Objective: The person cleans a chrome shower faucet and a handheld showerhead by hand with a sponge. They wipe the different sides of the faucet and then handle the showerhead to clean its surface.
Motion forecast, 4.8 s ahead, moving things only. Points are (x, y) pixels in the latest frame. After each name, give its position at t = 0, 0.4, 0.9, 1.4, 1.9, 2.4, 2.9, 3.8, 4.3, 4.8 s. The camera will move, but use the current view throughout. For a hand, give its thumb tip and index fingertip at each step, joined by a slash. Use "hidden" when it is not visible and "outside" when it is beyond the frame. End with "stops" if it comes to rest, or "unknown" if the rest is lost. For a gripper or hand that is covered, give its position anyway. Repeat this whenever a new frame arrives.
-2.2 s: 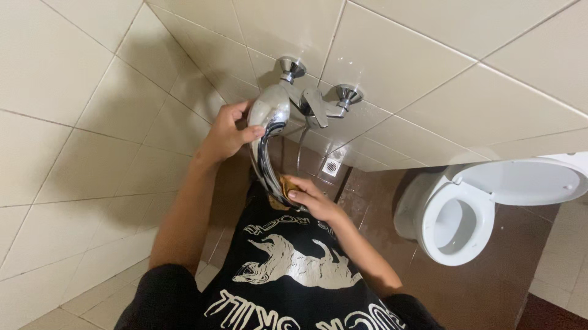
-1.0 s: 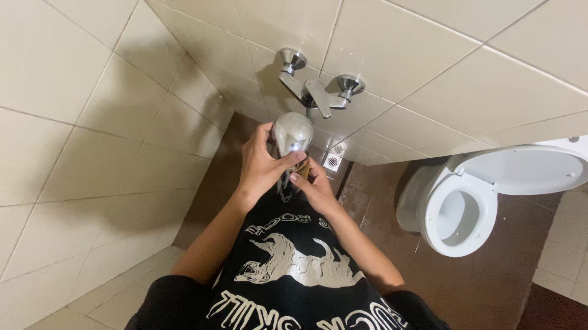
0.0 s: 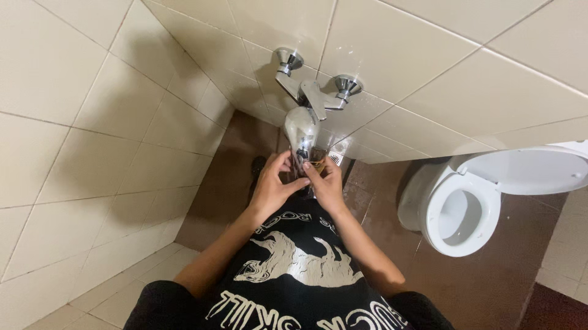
chrome handheld showerhead: (301, 143) (298, 150) (321, 155) (325, 143) (315, 162) (325, 144) (319, 177) (322, 175) (327, 141) (311, 146)
yellow-brown sponge: (318, 165) (316, 167) (347, 145) (318, 158) (329, 136) (309, 157) (327, 141) (339, 144) (325, 160) (323, 169)
left hand: (305, 184)/(289, 153) (305, 186)/(292, 158) (316, 191)/(310, 165) (316, 192)/(308, 169) (312, 192)/(308, 170) (310, 191)/(304, 182) (319, 196)/(320, 176) (324, 195)/(322, 177) (317, 189)/(311, 177) (311, 183)/(311, 168)
right hand: (306, 165)/(306, 157) (308, 171)/(304, 166) (344, 158)/(357, 137) (317, 186)/(305, 164) (330, 149)/(330, 128) (308, 182)/(299, 171) (329, 154)/(325, 140) (331, 159)/(340, 142) (316, 173)/(324, 161) (322, 169)/(329, 160)

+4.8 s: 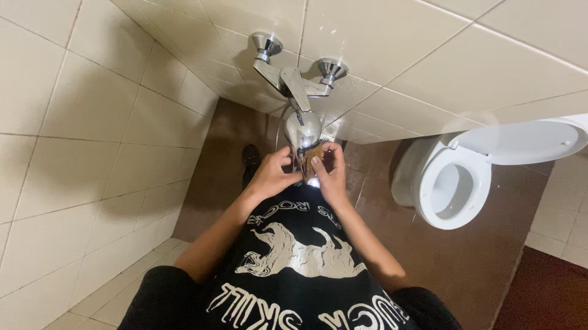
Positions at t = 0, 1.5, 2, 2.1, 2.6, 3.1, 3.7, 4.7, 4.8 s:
chrome handheld showerhead: (300, 136) (254, 133) (265, 151) (264, 153) (258, 154) (244, 146) (237, 146) stops
yellow-brown sponge: (314, 159) (285, 170) (299, 177) (300, 177) (297, 177) (291, 155) (292, 171) (293, 165) (288, 164)
left hand: (303, 174)/(303, 158) (239, 145)/(261, 137) (238, 153)/(257, 130) (229, 154)/(262, 127) (211, 130)/(250, 114) (209, 124)/(224, 117) (194, 126)/(211, 117) (195, 123)/(212, 111) (201, 124)/(218, 112)
right hand: (313, 159)/(320, 149) (287, 165)/(276, 156) (301, 163)/(281, 169) (300, 161)/(282, 166) (293, 159)/(274, 168) (291, 160)/(294, 140) (286, 176)/(289, 162) (287, 167)/(280, 158) (284, 167)/(275, 158)

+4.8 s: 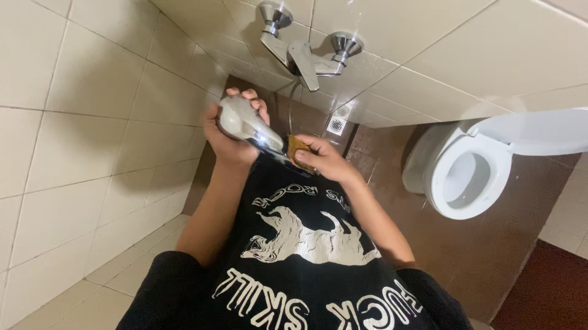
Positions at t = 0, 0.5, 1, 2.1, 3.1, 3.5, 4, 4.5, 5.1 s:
chrome handheld showerhead: (252, 128) (257, 130) (254, 128) (243, 142) (250, 137) (260, 130) (259, 113) (273, 114) (263, 112)
yellow-brown sponge: (300, 152) (303, 164) (310, 163) (293, 163) (266, 148) (273, 156) (291, 139) (305, 149) (295, 146)
left hand: (213, 107)/(231, 95) (206, 106)/(223, 95) (201, 104)/(219, 93) (203, 126)/(228, 109) (240, 124)/(273, 104) (229, 106)/(270, 87) (222, 91)/(251, 65) (231, 92)/(258, 70) (276, 116)/(241, 90)
right hand: (296, 155)/(286, 146) (309, 145)/(300, 160) (316, 144)/(308, 152) (283, 183)/(287, 158) (268, 173)/(264, 147) (280, 179)/(268, 162) (275, 170)/(298, 120) (282, 165)/(289, 144) (295, 157)/(292, 129)

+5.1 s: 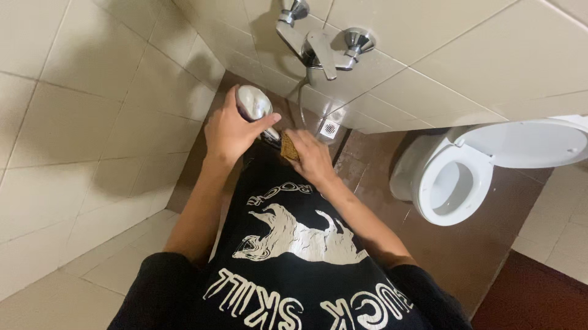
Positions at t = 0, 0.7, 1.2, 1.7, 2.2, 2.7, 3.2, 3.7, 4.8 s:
chrome handheld showerhead: (259, 112) (248, 136) (275, 132) (263, 115) (266, 123) (263, 103) (277, 90) (263, 106) (329, 69)
yellow-brown sponge: (289, 147) (293, 165) (284, 157) (275, 150) (293, 135) (295, 158) (282, 163) (326, 175) (389, 101)
left hand: (273, 116)/(238, 89) (253, 170)/(244, 108) (274, 166)/(272, 112) (259, 153)/(247, 98) (268, 162)/(261, 107) (265, 124)/(261, 63) (264, 98)/(252, 55) (248, 77)/(238, 41) (257, 86)/(268, 96)
right hand: (290, 158)/(288, 131) (283, 171)/(285, 149) (274, 177)/(261, 158) (281, 154)/(280, 130) (312, 139)/(295, 122) (313, 153)/(296, 148) (279, 169)/(281, 143) (322, 179)/(315, 166) (391, 103)/(395, 96)

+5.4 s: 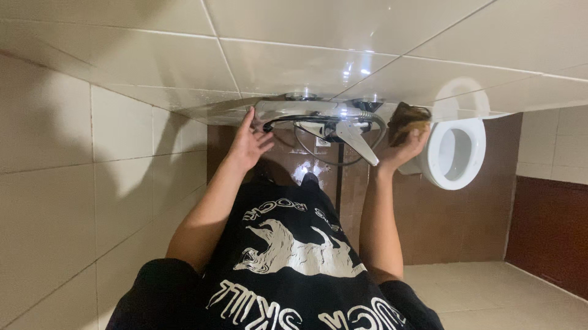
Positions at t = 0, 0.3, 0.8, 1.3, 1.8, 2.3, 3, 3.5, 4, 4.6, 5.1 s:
chrome handheld showerhead: (303, 110) (305, 107) (323, 103) stops
yellow-brown sponge: (408, 123) (394, 126) (369, 131) (365, 113) (293, 101) (285, 105) (308, 124) (341, 133) (353, 125) (354, 138) (343, 158)
left hand: (250, 112)/(261, 119) (252, 119)/(245, 114) (260, 124)/(251, 110) (272, 133)/(265, 111) (267, 130)/(267, 113) (263, 129)/(267, 113) (293, 143)/(296, 128) (336, 144)/(339, 122) (334, 144)/(341, 121) (350, 185)/(344, 153) (339, 189)/(339, 158)
right hand: (414, 128)/(415, 114) (406, 138)/(405, 113) (375, 142)/(380, 123) (367, 116)/(377, 97) (278, 136)/(292, 96) (290, 132)/(284, 100) (324, 137)/(315, 102) (333, 153)/(356, 115) (343, 147)/(361, 114) (359, 153)/(375, 132) (348, 177)/(362, 150)

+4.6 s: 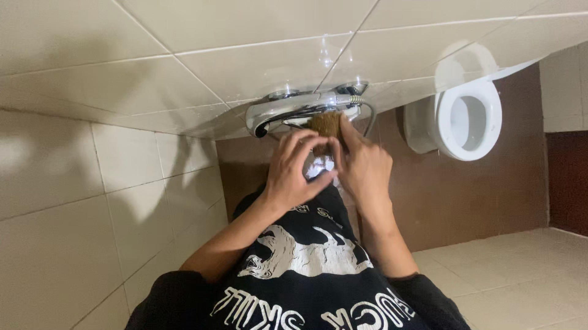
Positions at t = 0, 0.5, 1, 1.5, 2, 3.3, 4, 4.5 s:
yellow-brown sponge: (325, 126) (319, 150) (324, 127) (299, 129) (345, 103) (309, 102) stops
left hand: (333, 174)/(320, 144) (326, 180)/(316, 150) (317, 155)/(316, 124) (303, 161)/(296, 129) (320, 115)/(288, 68) (295, 101)/(275, 68) (315, 114)/(292, 79) (311, 110)/(293, 76)
right hand: (334, 140)/(345, 115) (325, 167)/(333, 137) (329, 150)/(342, 117) (309, 154)/(307, 121) (358, 114)/(358, 96) (307, 127)/(304, 101) (307, 121)/(302, 97) (299, 134)/(298, 108)

